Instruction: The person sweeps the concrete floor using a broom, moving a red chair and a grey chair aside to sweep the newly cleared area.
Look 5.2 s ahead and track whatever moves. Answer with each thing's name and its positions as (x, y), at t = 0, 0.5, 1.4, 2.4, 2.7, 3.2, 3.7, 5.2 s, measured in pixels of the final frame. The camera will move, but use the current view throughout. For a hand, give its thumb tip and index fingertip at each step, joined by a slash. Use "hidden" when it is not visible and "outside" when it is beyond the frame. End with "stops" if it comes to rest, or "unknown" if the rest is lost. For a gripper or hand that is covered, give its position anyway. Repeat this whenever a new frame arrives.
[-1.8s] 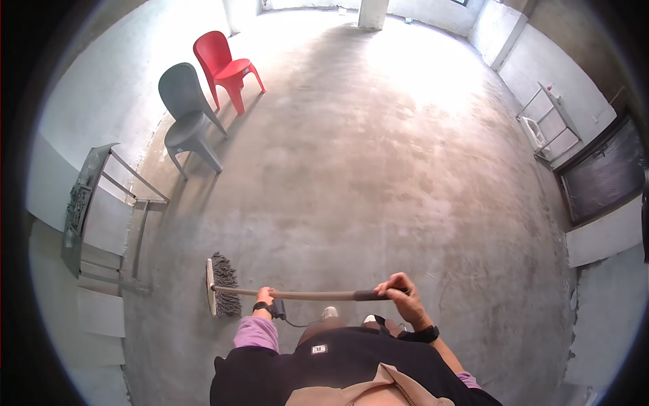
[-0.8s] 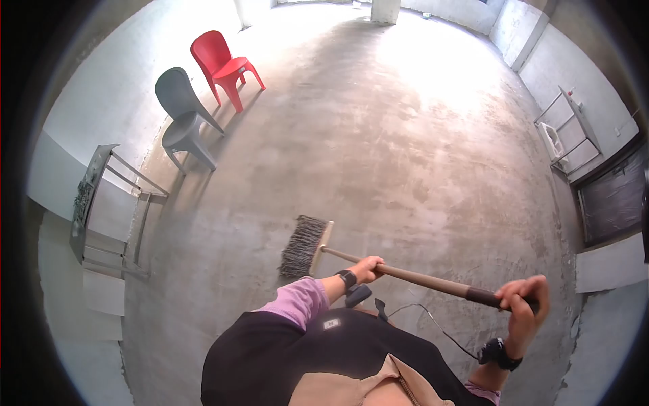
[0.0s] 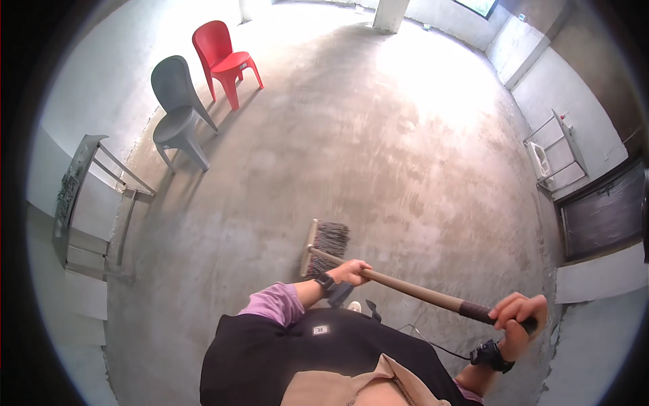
long-handled grey string mop: (385, 279) (272, 255) (359, 217) (426, 201) (366, 176) (280, 181) (315, 157) (388, 137)
left hand: (369, 266)/(366, 267) (266, 250)/(266, 252) (337, 224)/(337, 225) (407, 211)/(408, 212) (353, 190)/(354, 191) (270, 199)/(269, 200) (299, 176)/(297, 177) (402, 165)/(400, 165)
right hand: (509, 317)/(522, 313) (369, 272)/(376, 262) (472, 203)/(476, 199) (535, 212)/(540, 213) (474, 172)/(478, 171) (369, 161)/(370, 157) (406, 127)/(407, 122) (489, 136)/(490, 133)

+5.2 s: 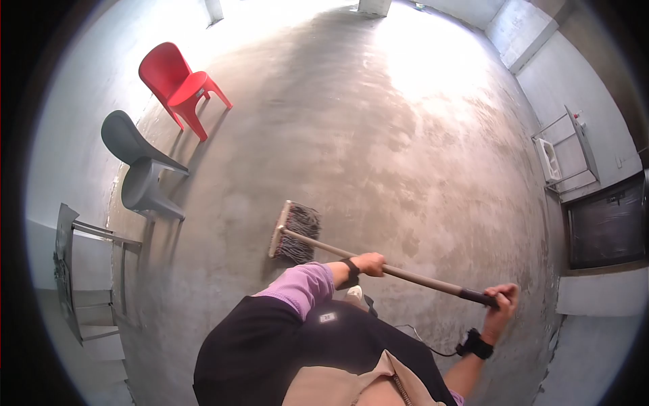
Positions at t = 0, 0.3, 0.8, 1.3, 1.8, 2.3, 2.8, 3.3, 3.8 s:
long-handled grey string mop: (360, 260) (284, 250) (234, 249) (317, 206) (449, 210) (424, 192) (281, 163) (231, 164) (297, 115)
left hand: (382, 276)/(380, 271) (304, 262)/(303, 258) (246, 261)/(244, 256) (324, 226)/(320, 221) (451, 236)/(448, 233) (424, 216)/(422, 214) (300, 188)/(300, 186) (242, 192)/(240, 188) (304, 145)/(298, 143)
right hand: (500, 296)/(504, 289) (404, 261)/(406, 256) (299, 246)/(299, 243) (436, 183)/(433, 196) (574, 239)/(564, 250) (549, 214)/(540, 224) (395, 148)/(390, 155) (287, 122)/(287, 125) (388, 71)/(386, 82)

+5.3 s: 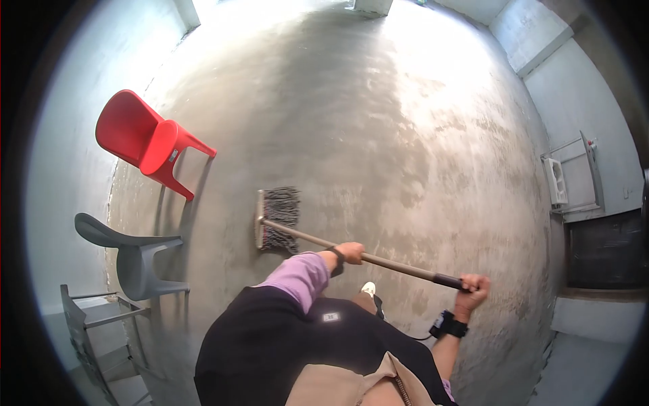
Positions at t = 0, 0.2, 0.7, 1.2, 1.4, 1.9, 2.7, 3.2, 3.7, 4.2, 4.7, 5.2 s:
long-handled grey string mop: (347, 252) (288, 242) (240, 237) (300, 208) (351, 194) (460, 191) (331, 150) (244, 152) (258, 128) (368, 75) (436, 75) (377, 79)
left hand: (359, 263)/(359, 259) (301, 253)/(300, 247) (254, 246)/(250, 242) (294, 221)/(288, 215) (344, 211)/(340, 206) (455, 215)/(454, 210) (326, 177)/(325, 173) (253, 185)/(251, 182) (263, 165)/(258, 165) (361, 114)/(353, 116) (428, 115)/(425, 114) (371, 112)/(370, 111)
right hand: (486, 276)/(478, 287) (416, 242)/(410, 256) (316, 210)/(316, 226) (443, 158)/(440, 181) (507, 170)/(504, 188) (600, 236)/(592, 248) (469, 140)/(463, 153) (336, 85)/(338, 93) (344, 54)/(346, 62) (479, 34)/(478, 43) (539, 58)/(542, 61) (480, 51)/(481, 50)

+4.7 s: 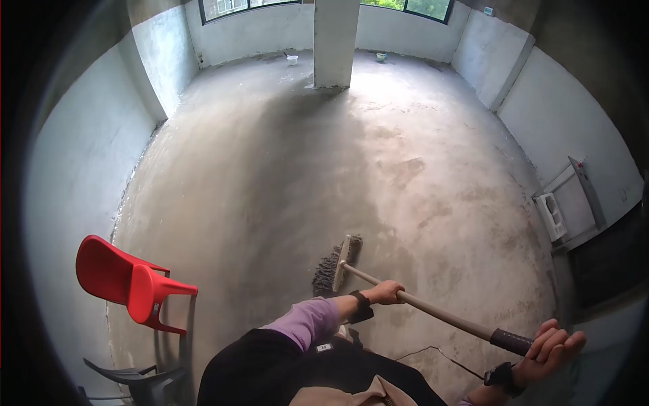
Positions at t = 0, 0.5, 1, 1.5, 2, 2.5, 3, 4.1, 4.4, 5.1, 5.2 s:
long-handled grey string mop: (406, 296) (331, 291) (224, 293) (211, 283) (257, 227) (363, 185) (339, 181) (205, 193) (234, 172) (341, 154) (343, 155)
left hand: (402, 302)/(399, 297) (336, 301)/(335, 295) (239, 307)/(238, 302) (226, 303)/(225, 297) (276, 254)/(271, 253) (375, 219)/(372, 216) (347, 215)/(347, 212) (210, 227)/(210, 225) (242, 208)/(241, 208) (349, 192)/(351, 191) (352, 192)/(354, 192)
right hand: (564, 340)/(565, 339) (473, 295)/(475, 290) (293, 258)/(291, 254) (253, 234)/(254, 230) (341, 149)/(342, 147) (478, 127)/(480, 128) (431, 125)/(434, 121) (235, 142)/(236, 140) (282, 115)/(283, 113) (431, 105)/(432, 110) (428, 109)/(430, 111)

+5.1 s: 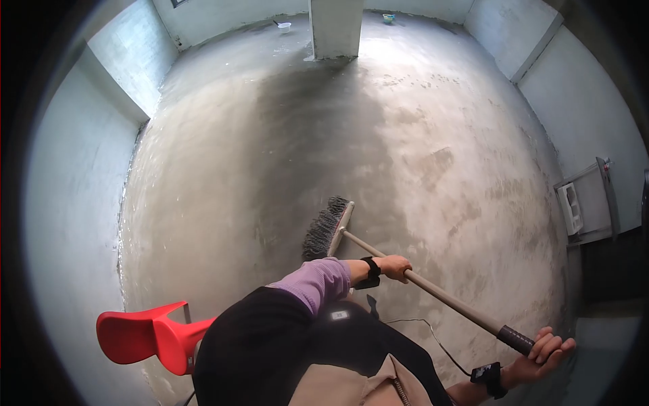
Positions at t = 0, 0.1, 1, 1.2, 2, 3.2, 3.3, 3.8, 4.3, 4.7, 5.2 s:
long-handled grey string mop: (409, 274) (409, 270) (228, 230) (201, 237) (208, 210) (355, 173) (337, 170) (231, 164) (191, 170) (211, 148) (282, 108)
left hand: (404, 282)/(404, 276) (406, 280)/(407, 274) (240, 249)/(240, 245) (215, 259)/(215, 254) (227, 236)/(225, 233) (359, 200)/(361, 198) (342, 195)/(346, 193) (239, 190)/(241, 188) (204, 202)/(203, 200) (223, 181)/(221, 180) (294, 143)/(295, 141)
right hand: (563, 349)/(560, 345) (558, 343)/(557, 340) (299, 194)/(299, 188) (244, 192)/(242, 187) (241, 146)/(242, 143) (493, 179)/(495, 173) (470, 166)/(471, 159) (295, 116)/(296, 112) (212, 115)/(212, 111) (248, 85)/(249, 83) (365, 49)/(368, 48)

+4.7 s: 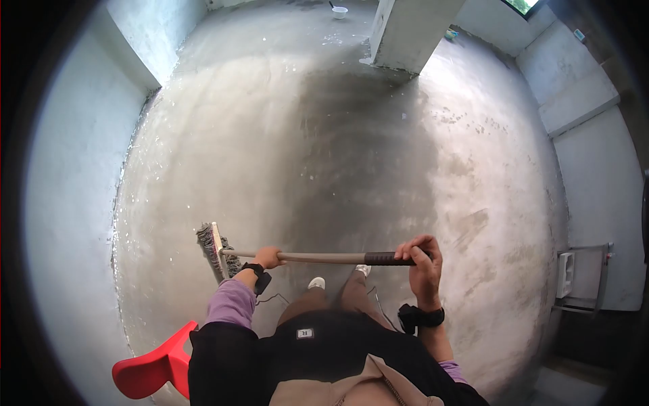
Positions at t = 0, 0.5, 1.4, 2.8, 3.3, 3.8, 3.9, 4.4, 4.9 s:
long-handled grey string mop: (294, 257) (415, 240) (402, 210) (258, 172) (353, 143) (432, 158) (427, 158) (336, 123) (249, 115)
left hand: (285, 264)/(281, 258) (394, 253)/(392, 246) (391, 225)/(392, 223) (257, 202)/(253, 199) (348, 173)/(343, 169) (421, 185)/(420, 181) (417, 183)/(416, 181) (326, 151)/(326, 149) (241, 152)/(241, 150)
right hand: (415, 249)/(416, 244) (548, 270)/(549, 268) (538, 256)/(537, 251) (353, 120)/(350, 118) (495, 141)/(496, 138) (556, 212)/(557, 207) (552, 210)/(553, 205) (454, 117)/(453, 114) (323, 63)/(320, 61)

